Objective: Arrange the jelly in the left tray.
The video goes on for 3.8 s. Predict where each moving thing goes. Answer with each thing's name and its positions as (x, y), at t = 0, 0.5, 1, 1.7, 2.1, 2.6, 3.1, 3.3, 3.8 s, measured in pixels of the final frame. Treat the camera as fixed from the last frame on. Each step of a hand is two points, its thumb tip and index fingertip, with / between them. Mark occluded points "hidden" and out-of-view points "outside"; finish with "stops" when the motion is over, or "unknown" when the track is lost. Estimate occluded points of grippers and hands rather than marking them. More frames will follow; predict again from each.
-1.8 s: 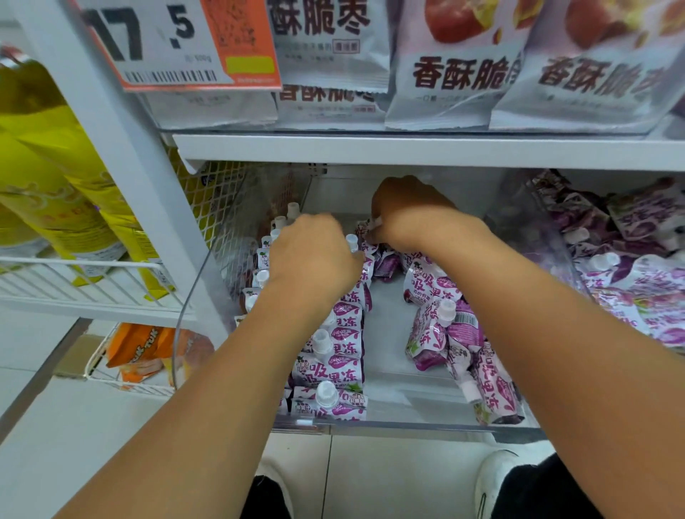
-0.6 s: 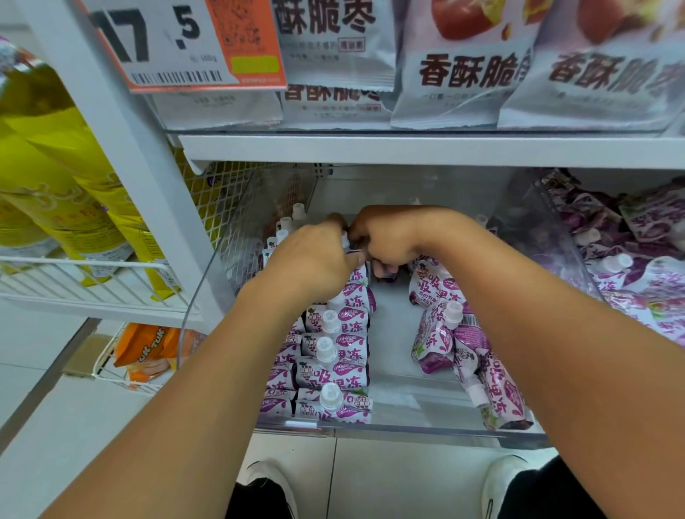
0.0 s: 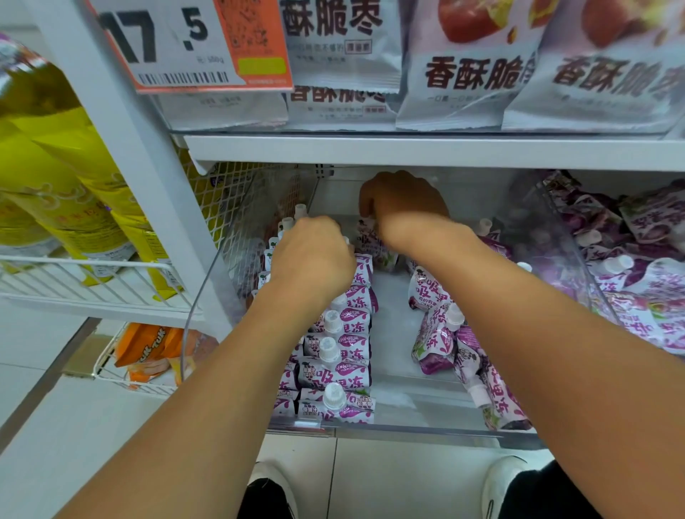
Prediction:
purple jelly pouch: (375, 244) (360, 246) (339, 241) stops
purple jelly pouch: hidden (420, 261) (417, 252) (373, 220) (363, 223) (367, 228) (359, 230) (342, 231) (342, 231)
left hand: (345, 235)/(333, 251) (343, 235)/(329, 241) (344, 235)/(337, 238) (346, 233)/(331, 255) (364, 235)/(337, 249) (341, 229)/(334, 232) (343, 223)/(337, 243) (337, 236)/(338, 249) (338, 237)/(331, 233)
right hand: (387, 216)/(366, 204) (369, 237)/(340, 227) (419, 238)/(413, 215) (379, 184)/(369, 181) (380, 201)/(365, 207) (386, 219)/(365, 213) (351, 224)/(379, 224) (350, 227)/(349, 243) (358, 177)/(331, 236)

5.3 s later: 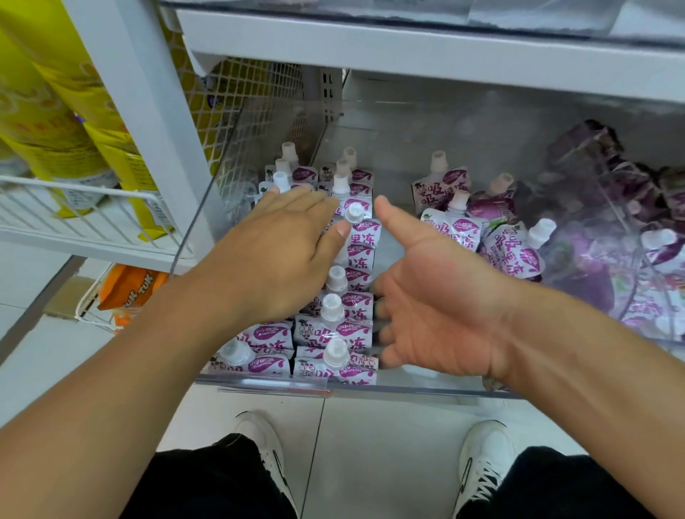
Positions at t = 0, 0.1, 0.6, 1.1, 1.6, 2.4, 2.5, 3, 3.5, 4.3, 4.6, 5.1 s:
purple jelly pouch: (444, 304) (444, 304) (444, 304) (444, 304) (437, 290) (433, 364) (434, 367) stops
purple jelly pouch: (486, 327) (486, 327) (486, 327) (486, 327) (486, 327) (469, 296) (467, 290) (425, 335) (443, 334) (422, 330) (423, 336) (423, 336)
purple jelly pouch: (527, 359) (527, 359) (527, 359) (527, 359) (527, 359) (527, 359) (527, 359) (527, 359) (513, 366) (452, 277) (440, 296) (434, 312)
purple jelly pouch: hidden hidden hidden hidden (591, 348) (591, 348) (591, 348) (591, 348) (591, 348) (591, 348) (591, 348) (579, 332)
left hand: (344, 221)/(338, 193) (343, 220)/(343, 206) (351, 210)/(343, 182) (360, 193)/(335, 191) (433, 303)/(419, 267) (444, 363)/(425, 357) (444, 366)/(421, 360) (453, 322)/(424, 313) (476, 321)/(459, 319) (445, 304)/(413, 322) (452, 291)/(421, 297) (427, 307)/(408, 309)
right hand: (372, 195)/(331, 284) (375, 195)/(325, 280) (404, 140)/(357, 206) (389, 100)/(368, 151) (444, 275)/(465, 273) (471, 314)/(458, 277) (465, 301)/(467, 271) (422, 323)/(438, 320) (510, 424)/(493, 358) (442, 267)/(418, 267) (422, 298)/(399, 281) (542, 330)/(520, 274)

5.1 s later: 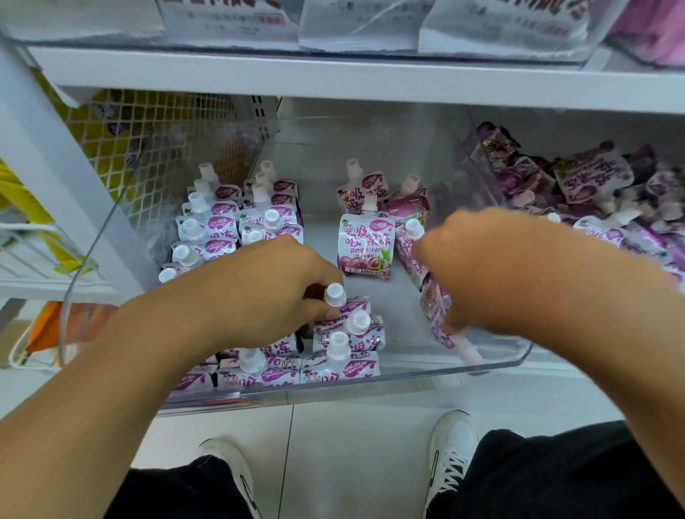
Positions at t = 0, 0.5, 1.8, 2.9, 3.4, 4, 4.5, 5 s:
purple jelly pouch: (440, 312) (432, 323) (330, 281) (324, 285) (329, 284) (334, 277) (338, 285) (332, 284)
purple jelly pouch: (366, 245) (366, 245) (366, 245) (366, 245) (366, 245) (366, 245) (354, 247) (329, 255)
left hand: (342, 308)/(327, 311) (390, 303)/(344, 300) (319, 262)/(321, 267) (337, 354)/(328, 271) (328, 337)/(328, 267) (348, 275)/(341, 246) (344, 261)/(327, 280) (296, 199)/(313, 201)
right hand: (443, 316)/(424, 267) (428, 305)/(416, 306) (335, 236)/(352, 272) (330, 301)/(362, 324) (335, 354)/(351, 289) (342, 283)/(326, 294) (361, 217)/(354, 209) (322, 246)/(327, 243)

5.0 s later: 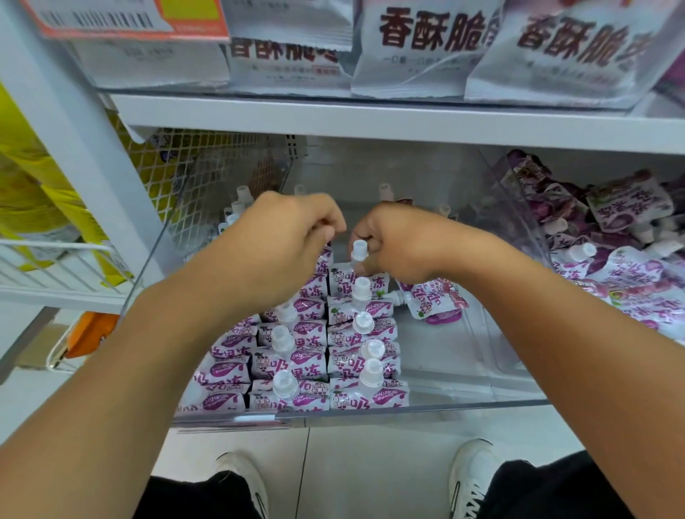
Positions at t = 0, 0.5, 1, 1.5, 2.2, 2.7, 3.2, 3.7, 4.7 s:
purple jelly pouch: (433, 301) (437, 302) (448, 326) (363, 265) stops
purple jelly pouch: (422, 255) (422, 255) (422, 255) hidden hidden (367, 235) (364, 243) stops
purple jelly pouch: (427, 240) (427, 240) (427, 240) (427, 240) (427, 240) (427, 240) (427, 240) (406, 261) (361, 221)
left hand: (331, 224)/(347, 227) (345, 271)/(339, 273) (340, 268)/(337, 275) (344, 268)/(334, 264) (338, 254)/(331, 270) (336, 256)/(341, 263) (350, 238)/(360, 219) (332, 237)/(336, 249) (337, 212)/(340, 195)
right hand: (352, 269)/(357, 266) (409, 304)/(386, 265) (450, 346)/(441, 302) (390, 251)/(378, 252) (411, 249)/(395, 236) (398, 220)/(377, 213) (452, 232)/(427, 210) (433, 255)/(418, 252) (391, 198)/(384, 203)

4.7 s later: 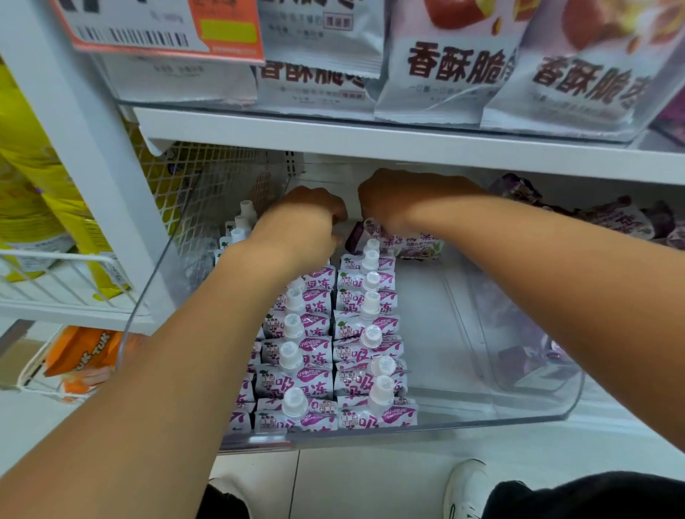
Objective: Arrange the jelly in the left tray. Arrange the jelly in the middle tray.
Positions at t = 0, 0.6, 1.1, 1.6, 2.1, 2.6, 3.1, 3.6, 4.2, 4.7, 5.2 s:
purple jelly pouch: (417, 246) (425, 248) (370, 221) (372, 227) (362, 232) stops
left hand: (341, 229)/(343, 212) (347, 235)/(364, 235) (346, 239)/(355, 240) (344, 237)/(339, 237) (328, 242)/(329, 224) (325, 238)/(314, 190) (323, 243)/(312, 190) (335, 244)/(319, 191) (336, 350)/(329, 279) (447, 412)/(421, 415) outside/(643, 322)
right hand: (392, 216)/(386, 221) (447, 220)/(432, 220) (377, 203)/(379, 211) (368, 226)/(372, 209) (382, 234)/(376, 234) (385, 200)/(376, 221) (397, 178)/(367, 245) (400, 224)/(369, 281) (397, 258)/(360, 317) (476, 452)/(476, 442) outside

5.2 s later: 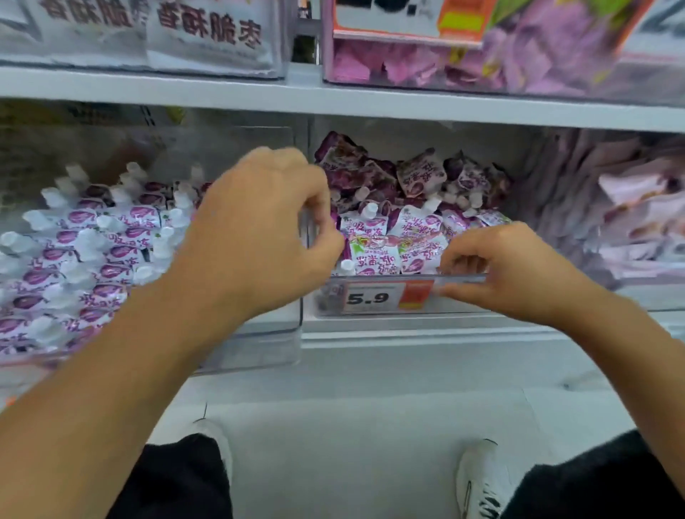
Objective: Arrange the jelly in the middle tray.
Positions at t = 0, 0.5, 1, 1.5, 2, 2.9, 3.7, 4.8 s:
clear plastic tray with price tag: (412, 230) (417, 220) (425, 266) (443, 261) stops
purple jelly pouch: hidden hidden hidden (365, 325) (365, 329) (374, 336) (377, 332) (372, 337)
purple jelly pouch: hidden hidden hidden (339, 263) (381, 289) (390, 322) (377, 279) (370, 312)
purple jelly pouch: (375, 257) (375, 257) (375, 257) (375, 257) (375, 257) (375, 257) (375, 257) (409, 282)
left hand: (335, 228)/(323, 227) (380, 277)/(355, 270) (407, 354)/(377, 328) (395, 308)/(351, 314) (382, 314)/(346, 317) (383, 320)/(353, 315) (397, 326)/(348, 323) (389, 298)/(374, 293)
right hand: (430, 292)/(448, 277) (467, 269)/(477, 269) (492, 341)/(496, 338) (336, 281)/(320, 243) (382, 307)/(375, 276) (453, 327)/(420, 309) (368, 260)/(380, 263) (415, 286)/(417, 267)

